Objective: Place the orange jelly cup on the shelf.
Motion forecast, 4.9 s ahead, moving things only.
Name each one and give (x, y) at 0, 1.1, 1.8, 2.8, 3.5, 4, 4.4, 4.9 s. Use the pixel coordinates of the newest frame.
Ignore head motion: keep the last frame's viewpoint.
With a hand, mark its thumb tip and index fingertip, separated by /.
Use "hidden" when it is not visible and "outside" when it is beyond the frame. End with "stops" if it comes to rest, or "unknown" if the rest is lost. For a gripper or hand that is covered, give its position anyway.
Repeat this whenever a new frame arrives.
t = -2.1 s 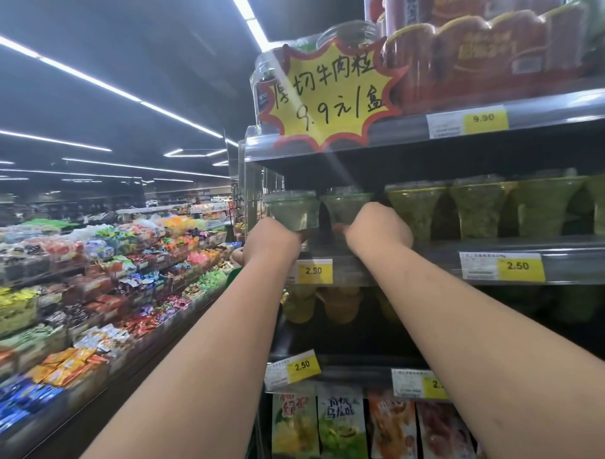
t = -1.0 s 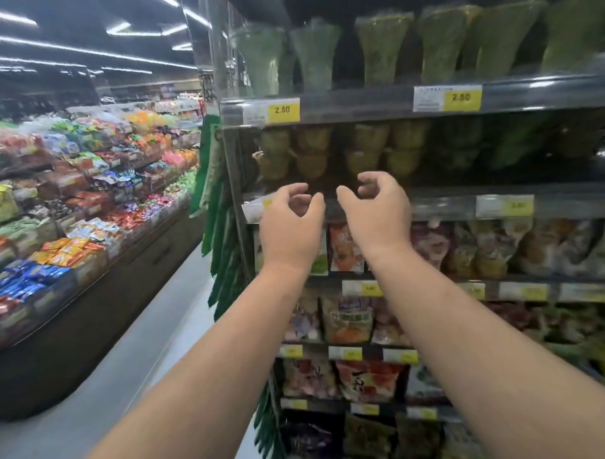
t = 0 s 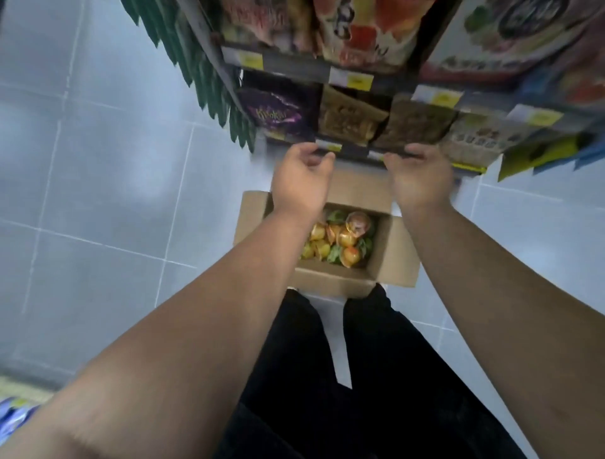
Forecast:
orange jelly cup: (358, 223) (356, 225) (359, 225) outside hidden hidden hidden hidden
orange jelly cup: (334, 233) (333, 231) hidden outside hidden hidden hidden hidden
left hand: (330, 154)/(317, 150) (339, 235)/(335, 236) (329, 224)/(329, 220) outside unknown
right hand: (387, 152)/(401, 148) (355, 227)/(365, 226) (367, 226)/(368, 226) outside unknown

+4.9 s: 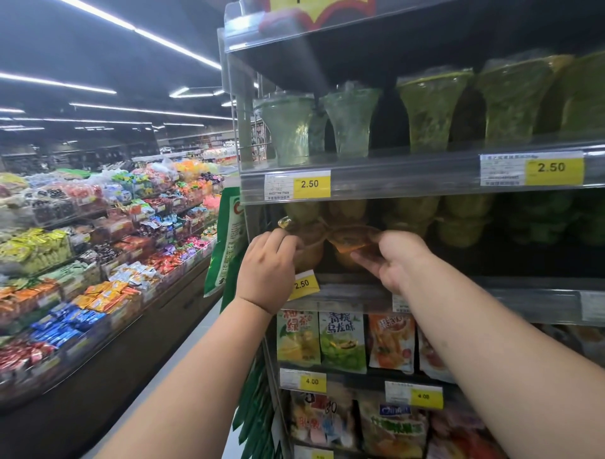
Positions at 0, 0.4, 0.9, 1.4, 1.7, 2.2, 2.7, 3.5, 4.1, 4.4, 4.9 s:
orange jelly cup: (308, 247) (306, 247) (311, 249) (302, 247) (293, 257) stops
left hand: (288, 248)/(293, 248) (286, 251)/(286, 254) (291, 245)/(300, 242) (291, 260)/(288, 254) (325, 300)/(313, 280) outside outside outside outside outside outside
right hand: (365, 235)/(366, 235) (368, 234)/(367, 235) (377, 246)/(373, 241) (371, 240)/(376, 244) (386, 277)/(391, 270) outside outside outside outside outside outside

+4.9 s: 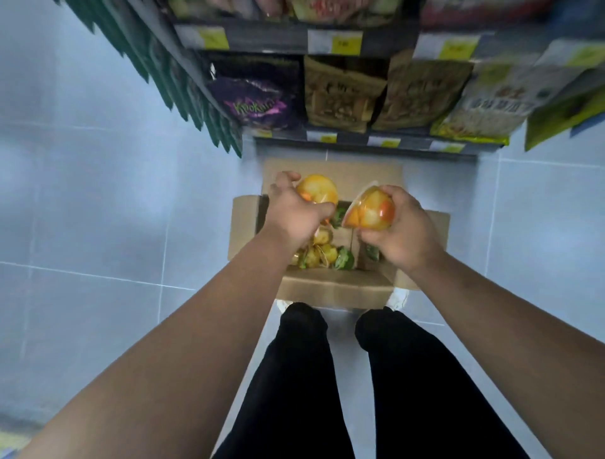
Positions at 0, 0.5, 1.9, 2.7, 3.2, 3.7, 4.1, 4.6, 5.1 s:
orange jelly cup: (317, 192) outside hidden hidden hidden hidden hidden hidden hidden
orange jelly cup: (372, 209) (370, 50) hidden hidden hidden hidden hidden hidden hidden
left hand: (331, 206)/(301, 176) (283, 37)/outside unknown
right hand: (354, 234)/(380, 188) (320, 130)/outside unknown

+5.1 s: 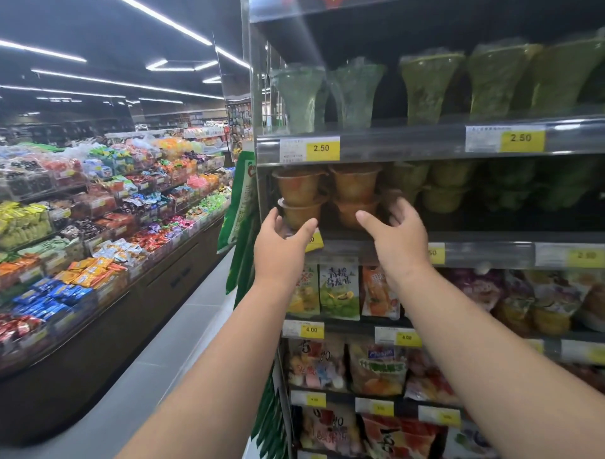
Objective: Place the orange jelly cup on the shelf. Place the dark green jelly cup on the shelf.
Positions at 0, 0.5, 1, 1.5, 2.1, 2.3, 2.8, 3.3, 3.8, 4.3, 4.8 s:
dark green jelly cup: hidden outside outside outside outside outside outside outside outside (434, 447) (435, 362)
dark green jelly cup: hidden outside outside outside outside outside outside outside outside outside (508, 374)
left hand: (318, 223)/(279, 211) (392, 450)/(365, 417) outside outside outside outside outside outside outside (419, 441)/(447, 441) (455, 390)/(447, 356)
right hand: (360, 215)/(396, 200) (438, 446)/(455, 415) outside outside outside outside outside outside outside outside/(486, 436) (498, 405)/(483, 346)

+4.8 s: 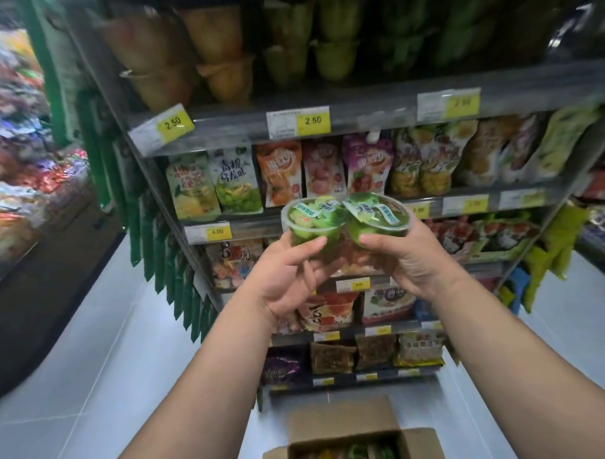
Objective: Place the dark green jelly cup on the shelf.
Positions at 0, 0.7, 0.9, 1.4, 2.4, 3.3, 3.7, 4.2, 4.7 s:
dark green jelly cup: (315, 222) (355, 65) (342, 33) (299, 56) (289, 61) (290, 67) stops
dark green jelly cup: (376, 219) (440, 52) (423, 24) (369, 46) (355, 51) (351, 59) stops
left hand: (330, 242)/(330, 218) (392, 85)/(347, 71) (373, 47)/(330, 37) (329, 54)/(282, 72) (310, 65)/(281, 83) (330, 221)/(306, 210) (357, 346)/(333, 336) (366, 435)/(349, 428) (359, 456)/(350, 439)
right hand: (360, 243)/(365, 204) (409, 78)/(414, 45) (392, 37)/(405, 17) (344, 55)/(385, 50) (339, 60)/(363, 60) (362, 216)/(387, 202) (377, 350)/(396, 339) (385, 431)/(396, 420) (382, 458)/(378, 442)

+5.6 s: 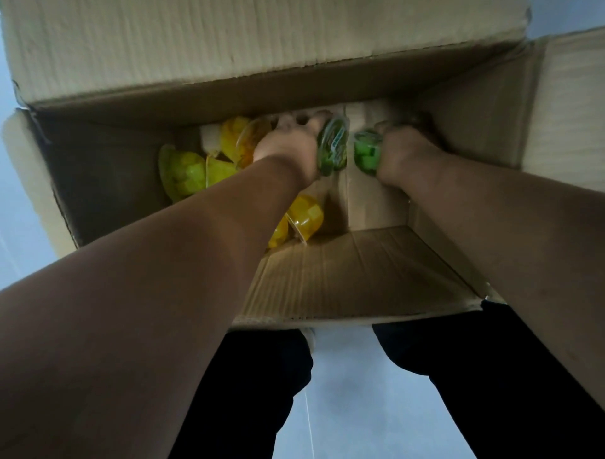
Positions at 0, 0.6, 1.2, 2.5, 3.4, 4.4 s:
left hand: (321, 170)/(321, 110) (333, 167)/(297, 113) unknown
right hand: (367, 174)/(378, 125) (351, 170)/(383, 116) unknown

